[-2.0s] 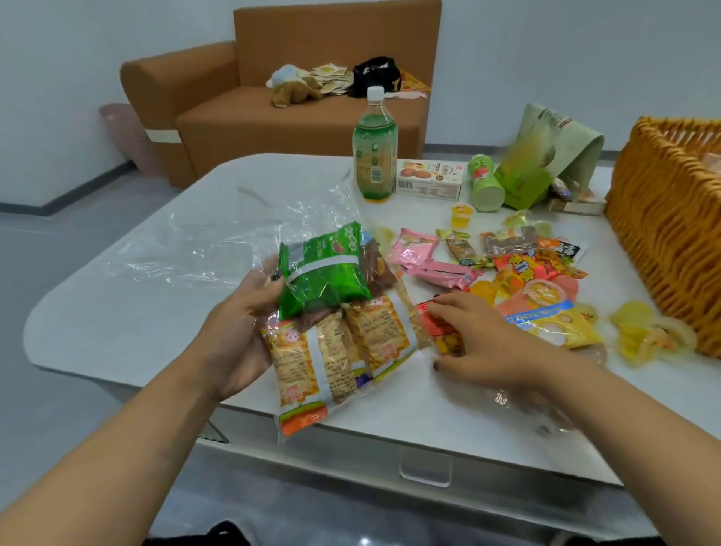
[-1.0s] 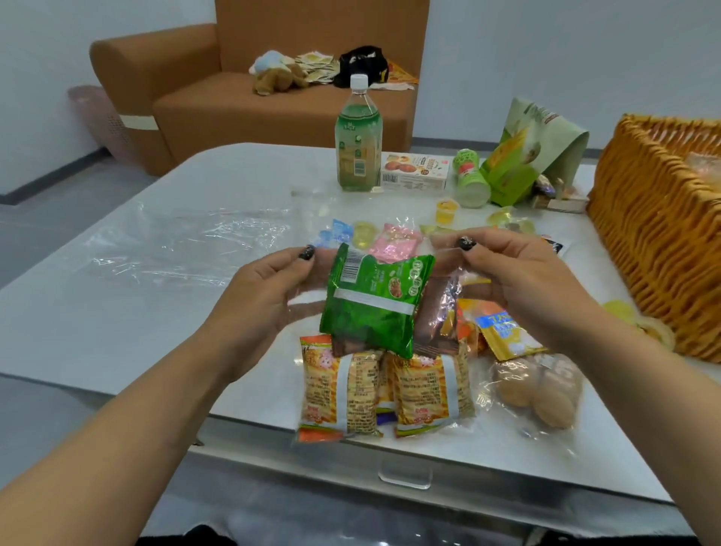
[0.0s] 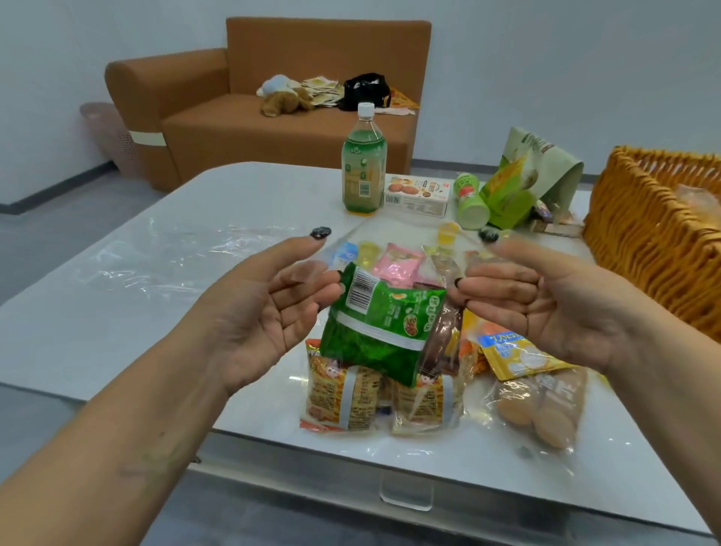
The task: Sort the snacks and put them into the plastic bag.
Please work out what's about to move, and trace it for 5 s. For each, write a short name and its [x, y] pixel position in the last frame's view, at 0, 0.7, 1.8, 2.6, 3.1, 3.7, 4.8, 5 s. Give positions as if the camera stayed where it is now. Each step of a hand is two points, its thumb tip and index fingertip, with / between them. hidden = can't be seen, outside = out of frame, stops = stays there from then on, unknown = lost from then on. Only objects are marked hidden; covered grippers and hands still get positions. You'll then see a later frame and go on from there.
clear bag filled with green and orange snack packets: [385, 343] [368, 372] [374, 434] [395, 368] [428, 316] [408, 362] outside outside
left hand: [322, 244]/[329, 265] [289, 333]/[293, 296] [318, 383]/[302, 361] [337, 308]/[354, 313] [348, 241]/[372, 246] [389, 280]/[392, 280] outside/[695, 155] outside
right hand: [491, 248]/[466, 279] [482, 350]/[451, 295] [416, 372]/[431, 359] [455, 322]/[454, 299] [535, 277]/[495, 230] [553, 337]/[518, 279] outside outside

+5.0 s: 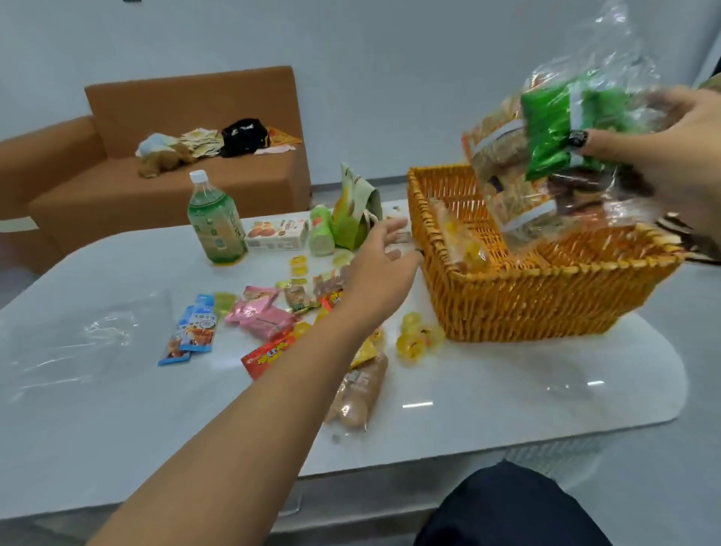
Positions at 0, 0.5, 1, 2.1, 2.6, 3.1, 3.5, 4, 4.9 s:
clear bag filled with green and orange snack packets: [563, 152] [518, 239] [501, 242] [496, 245] [479, 230] stops
clear plastic bag with white lettering: [79, 343] [79, 343] [79, 343] [79, 343] [79, 343] [79, 343] [79, 343] [90, 345] [268, 339]
left hand: [418, 249]/[411, 218] [466, 263]/[469, 249] [477, 267]/[471, 250] [491, 272]/[460, 233] [377, 264]/[389, 265] [191, 367]/[200, 348] [94, 397]/[67, 353] [57, 390]/[77, 369] [156, 404]/[165, 386]
right hand: [572, 130]/[614, 95] [513, 243]/[529, 221] [486, 248]/[506, 226] [483, 225]/[490, 241] [433, 249]/[436, 205] [295, 356]/[290, 325] [262, 378]/[256, 356] [249, 383]/[242, 363] [273, 346]/[269, 352]

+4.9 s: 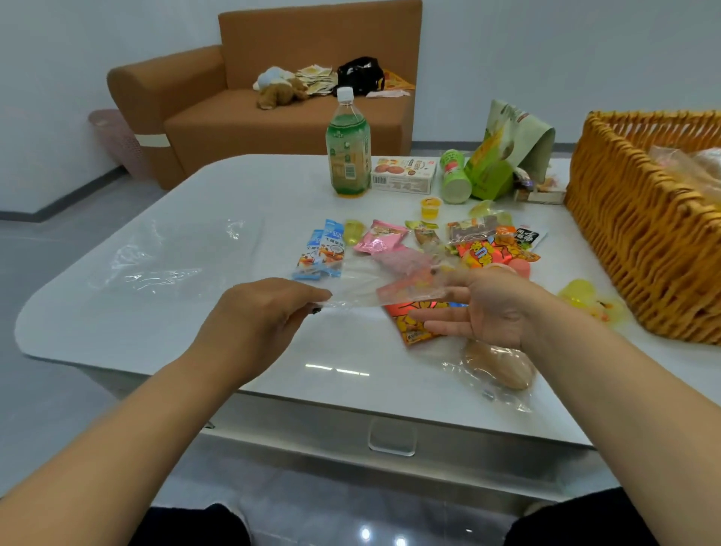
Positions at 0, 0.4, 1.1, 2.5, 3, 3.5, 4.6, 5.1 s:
clear plastic bag with white lettering: [377, 281] [376, 301] [402, 227] [496, 291] [490, 350] [503, 385] [355, 209] [340, 224]
left hand: [313, 309]/[321, 293] [337, 340]/[345, 293] [293, 285]/[263, 213] [457, 328]/[477, 288] [388, 352]/[376, 230] [355, 407]/[394, 305] [320, 285]/[292, 253] [299, 293]/[270, 258]
right hand: [432, 278]/[422, 284] [432, 300]/[420, 296] [475, 247]/[462, 238] [455, 316]/[454, 316] [399, 373]/[389, 276] [380, 399]/[369, 338] [412, 305]/[437, 295] [402, 322]/[414, 293]

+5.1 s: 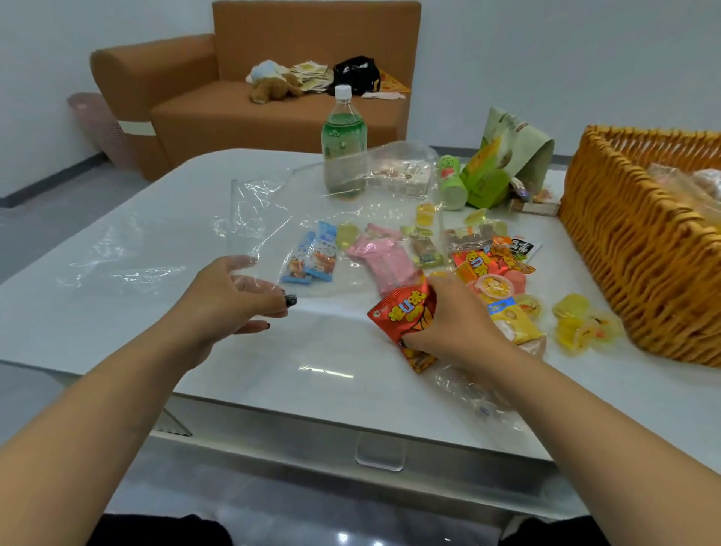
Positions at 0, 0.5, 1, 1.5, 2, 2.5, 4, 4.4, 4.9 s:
clear plastic bag with white lettering: [332, 225] [341, 249] [407, 295] [480, 378] [483, 371] [385, 300] [384, 297] [400, 331] [433, 362]
red cartoon snack packet: [406, 321] [490, 268] [416, 308] [363, 355] [360, 375] [309, 322] [298, 334] [313, 353] [329, 378]
red cartoon snack packet: [484, 263] [484, 263] [484, 263] [484, 263] [484, 263] [484, 263] [456, 274] [369, 282] [360, 296]
left hand: [290, 300]/[259, 260] [282, 322]/[258, 278] [320, 353]/[311, 295] [359, 415]/[375, 333] [376, 309]/[376, 328] [308, 271]/[312, 292] [289, 252]/[308, 280] [319, 276]/[327, 289] [348, 301]/[341, 279]
right hand: [397, 333]/[410, 302] [479, 255]/[482, 252] [423, 306]/[408, 295] [384, 368]/[365, 347] [365, 362]/[364, 344] [515, 251]/[512, 249] [478, 291]/[453, 260] [387, 311]/[363, 296] [382, 313]/[385, 300]

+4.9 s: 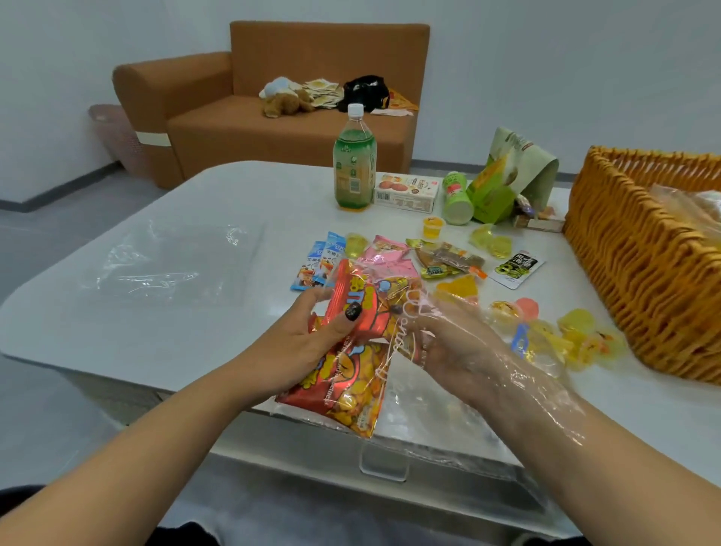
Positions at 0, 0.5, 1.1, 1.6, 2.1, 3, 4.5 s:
clear plastic bag with white lettering: [439, 371] [435, 374] [421, 357] [365, 286] [355, 287] [396, 317] [395, 341]
red cartoon snack packet: [340, 383] [344, 388] [330, 374] [296, 324] [281, 327] [319, 349] [306, 374]
red cartoon snack packet: [372, 304] [371, 310] [343, 299] [294, 264] [277, 270] [320, 286] [305, 300]
yellow and blue snack packet: [539, 347] [539, 347] [539, 347] [539, 347] [539, 347] [576, 332] [638, 489]
clear pack of brown round snacks: [501, 384] [501, 384] [501, 384] [501, 384] [501, 384] [501, 384] [492, 346]
left hand: [359, 309]/[352, 288] [363, 312]/[360, 303] [333, 306]/[339, 303] [286, 261]/[302, 274] [269, 268]/[283, 277] [313, 288]/[322, 295] [296, 302]/[304, 308]
right hand: [390, 322]/[394, 309] [382, 336]/[382, 326] [360, 333]/[368, 295] [425, 259]/[418, 248] [471, 306]/[511, 300] [554, 330]/[568, 284] [491, 347]/[494, 343]

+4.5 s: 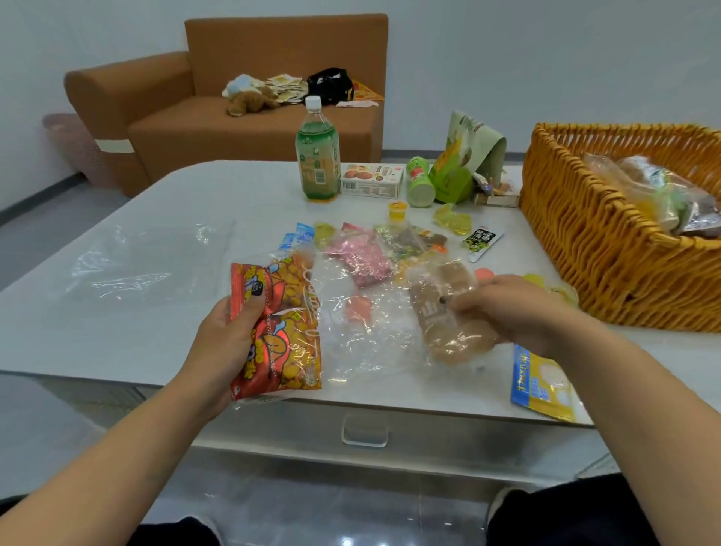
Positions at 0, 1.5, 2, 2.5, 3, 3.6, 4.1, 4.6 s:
clear plastic bag with white lettering: [360, 315] [381, 341] [377, 325] [383, 333] [406, 353] [391, 363] [299, 310] [321, 293]
red cartoon snack packet: [279, 353] [299, 367] [301, 358] [306, 362] [315, 376] [306, 392] [234, 350] [249, 346]
red cartoon snack packet: [273, 285] [308, 290] [305, 284] [315, 283] [329, 297] [320, 312] [224, 289] [238, 282]
clear pack of brown round snacks: [451, 312] [406, 339] [395, 320] [383, 329] [367, 342] [357, 351] hidden hidden
pink jelly cup: [358, 308] hidden hidden hidden hidden hidden [359, 315] [431, 230]
left hand: [263, 287]/[272, 293] [290, 297]/[304, 297] [288, 286]/[298, 292] [293, 286]/[303, 288] [309, 301]/[330, 303] [306, 323]/[332, 337] [212, 296]/[242, 308] [226, 292]/[254, 305]
right hand: [448, 312]/[452, 309] [407, 314]/[423, 319] [402, 310]/[430, 265] [399, 327]/[417, 303] [381, 349]/[379, 328] [354, 355]/[343, 334] [356, 326]/[355, 290] [425, 227]/[434, 221]

